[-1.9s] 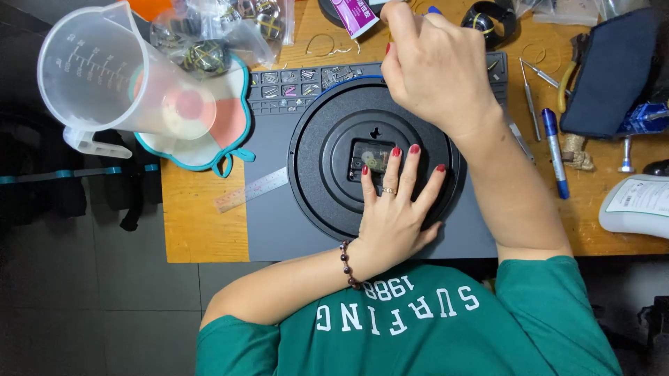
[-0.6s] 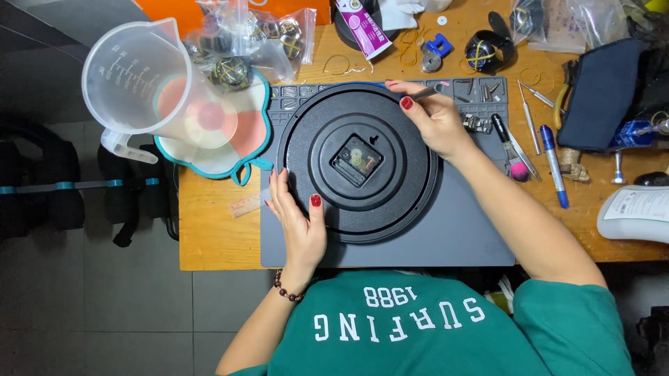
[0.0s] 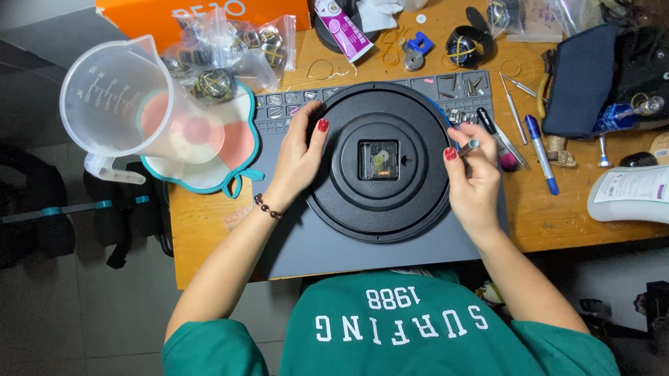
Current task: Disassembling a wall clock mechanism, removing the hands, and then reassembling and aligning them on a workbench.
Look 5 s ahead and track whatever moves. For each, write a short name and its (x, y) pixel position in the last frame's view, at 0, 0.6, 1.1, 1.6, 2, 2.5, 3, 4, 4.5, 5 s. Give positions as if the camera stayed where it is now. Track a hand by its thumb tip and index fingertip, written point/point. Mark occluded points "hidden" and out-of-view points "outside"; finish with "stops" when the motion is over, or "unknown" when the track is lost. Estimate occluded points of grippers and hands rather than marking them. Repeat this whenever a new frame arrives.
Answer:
wall clock body with black back and white dial: (378, 162) (378, 166) (378, 166) (378, 166) (378, 166) (378, 166) (378, 166) (375, 168) (367, 163) (342, 156)
slim dark screwdriver: (466, 147) (399, 51) (383, 58) (377, 54) (378, 69) (381, 60) (382, 63) hidden hidden hidden
blue clock frame ring: (380, 161) (381, 165) (381, 165) (381, 165) (381, 165) (381, 165) (381, 165) (379, 168) (371, 164) (345, 158)
left hand: (325, 122)/(320, 100) (422, 204)/(414, 158) (420, 200)/(414, 157) (420, 198)/(416, 155) (421, 196)/(417, 153) (421, 196)/(417, 154) (420, 196)/(416, 154) (451, 232)/(460, 186) (423, 221)/(445, 193) (328, 176)/(318, 145)
right hand: (447, 150)/(448, 134) (391, 47)/(395, 52) (371, 55)/(399, 54) (376, 41)/(381, 26) (374, 39)/(383, 35) (387, 30)/(384, 3) (397, 38)/(388, 20) unknown

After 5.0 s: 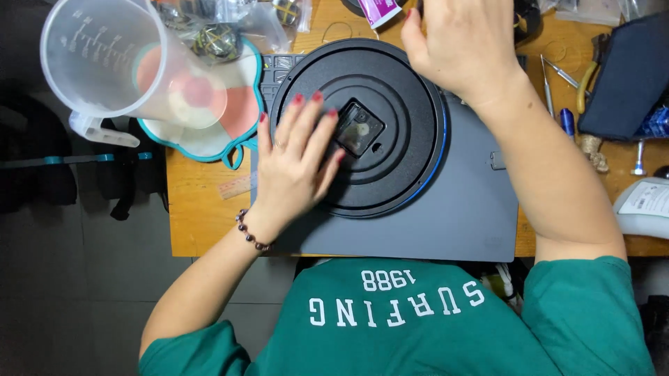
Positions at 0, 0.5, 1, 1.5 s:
wall clock body with black back and white dial: (359, 128) (376, 136) (408, 136) (405, 132)
slim dark screwdriver: hidden (440, 15) (538, 85) (536, 42)
blue clock frame ring: (362, 131) (378, 139) (410, 138) (407, 135)
left hand: (341, 149)/(334, 113) (367, 90)/(350, 53) (431, 196)/(433, 144) (418, 215)/(419, 163)
right hand: (415, 10)/(432, 3) (452, 32)/outside (538, 81)/(564, 45) (566, 20)/(579, 0)

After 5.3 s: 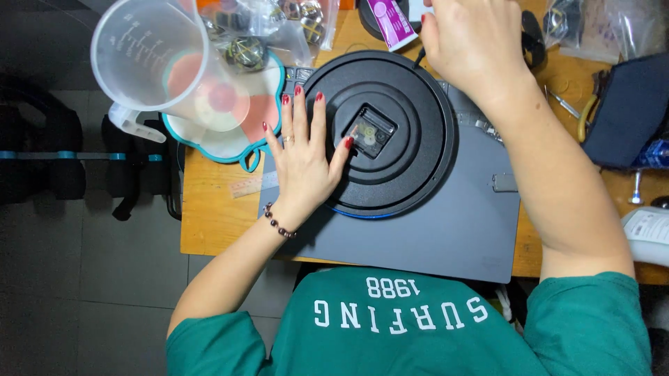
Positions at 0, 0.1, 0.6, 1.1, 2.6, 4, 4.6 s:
wall clock body with black back and white dial: (373, 133) (373, 132) (395, 149) stops
slim dark screwdriver: (421, 56) (421, 55) (474, 89) (491, 92) (357, 60) (346, 69) hidden
blue clock frame ring: (373, 136) (373, 136) (395, 151) stops
left hand: (349, 140)/(323, 98) (348, 117)/(316, 81) (392, 120)/(379, 81) (431, 190)/(428, 141) (414, 223)/(425, 172) stops
right hand: (435, 17)/outside (438, 22)/outside (483, 64)/(480, 47) (496, 81)/(503, 55) (373, 35)/(366, 21) (339, 34)/(359, 29) (332, 44)/(363, 35)

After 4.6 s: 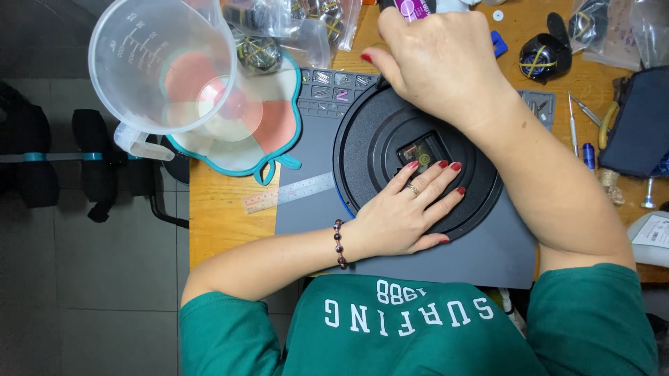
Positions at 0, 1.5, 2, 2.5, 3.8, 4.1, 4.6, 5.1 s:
wall clock body with black back and white dial: (418, 161) (418, 161) (419, 151) (423, 152) (424, 152) (426, 149) (427, 149) (418, 147)
slim dark screwdriver: hidden (567, 111) (491, 202) (433, 182) (439, 178) (444, 177) (446, 177) (487, 164)
left hand: (448, 240)/(460, 192) (460, 216)/(472, 192) (390, 132)/(411, 115) (352, 124)/(368, 104) (342, 116)/(360, 92) (354, 123)/(354, 93) (364, 131)/(362, 100) (364, 123)/(363, 93)
right hand: (366, 48)/(405, 40) (636, 130)/(624, 133) (514, 212)/(504, 196) (459, 192)/(454, 182) (453, 189)/(445, 177) (458, 190)/(452, 178) (461, 191)/(454, 179) (522, 180)/(509, 173)

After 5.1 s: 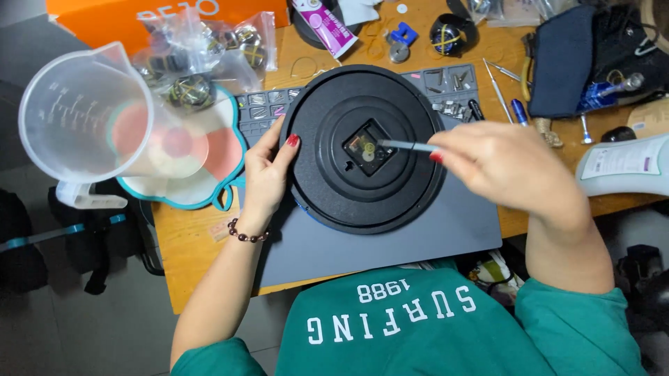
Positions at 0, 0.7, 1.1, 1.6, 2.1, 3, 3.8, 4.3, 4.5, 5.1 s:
wall clock body with black back and white dial: (365, 147) (365, 145) (362, 147) (362, 148) (366, 118) (399, 139) (257, 235) (243, 248) (251, 238) (355, 184)
slim dark screwdriver: (422, 147) (500, 101) stops
blue clock frame ring: (367, 153) (367, 153) (367, 153) (367, 153) (367, 153) (367, 153) (367, 153) (373, 155) (385, 138) outside
left hand: (295, 138)/(289, 112) (294, 139)/(284, 112) (291, 143)/(281, 118) (309, 150)/(291, 124) (290, 134)/(278, 106) (272, 106)/(306, 93) (195, 275)/(200, 236) (199, 308)/(194, 265) (205, 298)/(202, 256) (304, 212)/(294, 184)
right hand: (438, 154)/(429, 151) (415, 155)/(433, 117) (413, 157)/(427, 116) (411, 156)/(423, 116) (456, 127)/(432, 93) (468, 199)/(456, 194) (418, 235)/(425, 209) (409, 227)/(396, 228) (423, 220)/(404, 220) (481, 33)/(471, 17)

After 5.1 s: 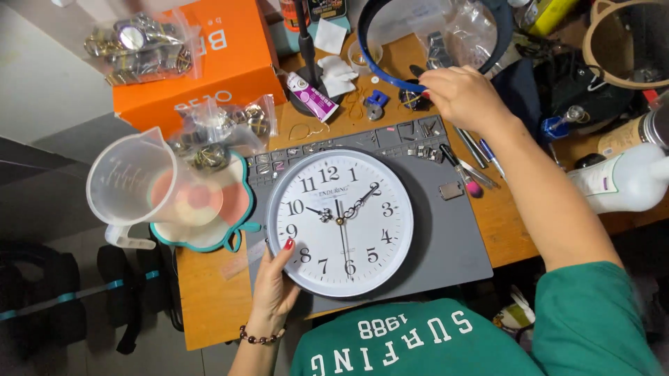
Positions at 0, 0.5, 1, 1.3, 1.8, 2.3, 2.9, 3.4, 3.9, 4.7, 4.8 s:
wall clock body with black back and white dial: (340, 220) (342, 203) (339, 201) (337, 202) (338, 202) (335, 204) (338, 201) (343, 200) (368, 172) (475, 198) (474, 202)
blue clock frame ring: (434, 31) (417, 16) (421, 58) stops
left hand: (294, 246)/(288, 223) (299, 225)/(293, 208) (294, 217)/(274, 199) (292, 221)/(265, 200) (318, 224)/(284, 199) (298, 236)/(269, 211) (288, 227)/(269, 205) (292, 225)/(272, 200) (378, 224)/(348, 161) (579, 222)/(551, 186) (577, 219)/(557, 193)
right hand: (430, 92)/(421, 82) (421, 69)/(411, 61) (395, 116)/(389, 103) (367, 168)/(371, 146) (372, 177)/(376, 151) (397, 187)/(397, 160) (394, 195)/(394, 166) (372, 209)/(382, 170) (409, 199)/(386, 152) (503, 222)/(485, 182) (494, 221)/(486, 182)

